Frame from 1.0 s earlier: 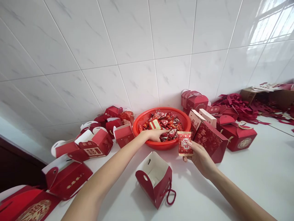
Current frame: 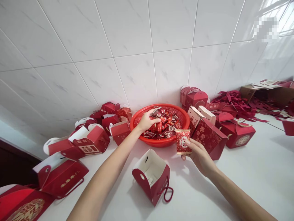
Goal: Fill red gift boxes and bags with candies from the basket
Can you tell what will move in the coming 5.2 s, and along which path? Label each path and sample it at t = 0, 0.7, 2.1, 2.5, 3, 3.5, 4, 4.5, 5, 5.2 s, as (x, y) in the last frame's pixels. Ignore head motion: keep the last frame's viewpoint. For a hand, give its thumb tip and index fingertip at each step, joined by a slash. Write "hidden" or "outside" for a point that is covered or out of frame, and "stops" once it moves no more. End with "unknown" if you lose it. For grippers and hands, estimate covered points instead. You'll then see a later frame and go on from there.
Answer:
left hand: (161, 120)/(161, 109) (159, 131)/(165, 127) (164, 139)/(163, 143) (161, 143)/(170, 142) (164, 141)/(171, 143) (167, 142)/(173, 143) (167, 140)/(175, 130) (166, 140)/(172, 139) (169, 136)/(166, 137) (167, 132)/(167, 132)

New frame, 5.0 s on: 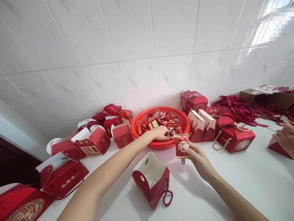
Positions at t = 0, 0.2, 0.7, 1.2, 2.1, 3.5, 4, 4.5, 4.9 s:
left hand: (169, 138)/(166, 140) (167, 134)/(167, 135) (166, 139)/(167, 136) (165, 140)/(166, 138) (165, 140)/(166, 138) (170, 141)/(173, 141) (172, 141)/(178, 140) (169, 142)/(169, 144) (170, 142)/(171, 141)

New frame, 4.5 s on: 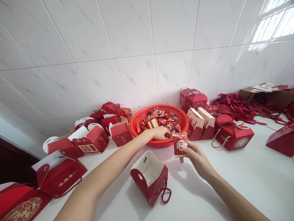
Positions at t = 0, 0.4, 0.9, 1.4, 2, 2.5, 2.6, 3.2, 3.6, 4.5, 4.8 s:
red and gold candy packets: (181, 145) (181, 145) (180, 145) (180, 145) (181, 145) (181, 144) (182, 144) (185, 141) (187, 139) (169, 114) (175, 111)
left hand: (168, 141)/(168, 142) (169, 140)/(170, 140) (168, 141)/(171, 140) (168, 141)/(171, 140) (168, 140)/(172, 140) (166, 141)/(169, 141) (165, 141)/(169, 140) (164, 140)/(168, 140) (170, 127)/(171, 123) (170, 122)/(166, 114) (167, 126)/(169, 117)
right hand: (181, 145)/(178, 150) (181, 145)/(178, 149) (181, 146)/(178, 150) (181, 146)/(178, 150) (181, 146)/(178, 150) (182, 144)/(178, 150) (182, 144)/(178, 150) (185, 141)/(181, 146) (186, 139)/(183, 142) (164, 117)/(166, 115) (170, 113)/(172, 111)

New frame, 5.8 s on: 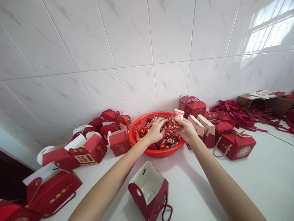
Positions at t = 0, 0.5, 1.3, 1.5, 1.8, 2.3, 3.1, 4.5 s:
left hand: (164, 130)/(169, 122) (164, 127)/(165, 116) (164, 134)/(170, 130) (166, 136)/(173, 129) (165, 139)/(171, 132) (167, 132)/(168, 132) (163, 118)/(157, 125) (157, 143)/(159, 131)

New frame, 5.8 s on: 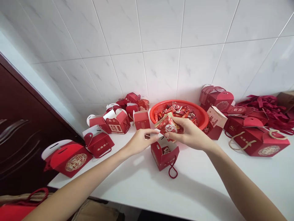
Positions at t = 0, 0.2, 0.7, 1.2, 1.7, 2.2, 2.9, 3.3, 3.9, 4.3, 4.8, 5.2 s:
red gift box with dark red cord handles: (165, 153) (166, 153) (167, 152) (168, 155) (172, 164) (176, 165) (177, 167) (175, 167) (168, 157) (167, 154) (172, 161) (173, 172)
red and gold candy packets: (168, 126) (166, 126) (164, 150) (164, 150) hidden hidden hidden hidden hidden hidden hidden hidden
left hand: (160, 138)/(161, 135) (157, 140)/(161, 134) (156, 142)/(162, 132) (159, 143)/(164, 138) (164, 157)/(171, 148) (168, 167)/(175, 157) (171, 159)/(172, 154) (170, 158)/(176, 157) (166, 150)/(167, 147) (165, 146)/(165, 140) (162, 142)/(165, 136) (168, 159)/(177, 142)
right hand: (166, 135)/(170, 135) (167, 133)/(174, 134) (168, 129)/(167, 129) (180, 146)/(181, 145) (181, 143)/(176, 144) (179, 143)/(176, 147) (180, 152)/(172, 150) (179, 146)/(173, 144) (182, 157)/(184, 156) (203, 146)/(201, 141) (198, 139)/(195, 135) (166, 145)/(165, 146)

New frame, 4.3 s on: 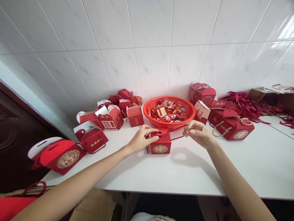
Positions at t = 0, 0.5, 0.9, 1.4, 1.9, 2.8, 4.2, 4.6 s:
red gift box with dark red cord handles: (160, 142) (166, 146) (166, 154) (194, 156) (247, 139) (217, 115) (214, 118) (214, 118)
left hand: (158, 137)/(158, 132) (156, 131)/(158, 127) (161, 144)/(168, 129) (158, 141)/(163, 132) (163, 148)/(165, 148) (160, 152)/(163, 153) unknown
right hand: (189, 132)/(189, 129) (185, 126)/(183, 124) (159, 134)/(158, 135) (197, 121)/(196, 126) (259, 113)/(258, 116) (214, 95)/(214, 99) (213, 121)/(212, 117) (207, 123)/(205, 121)

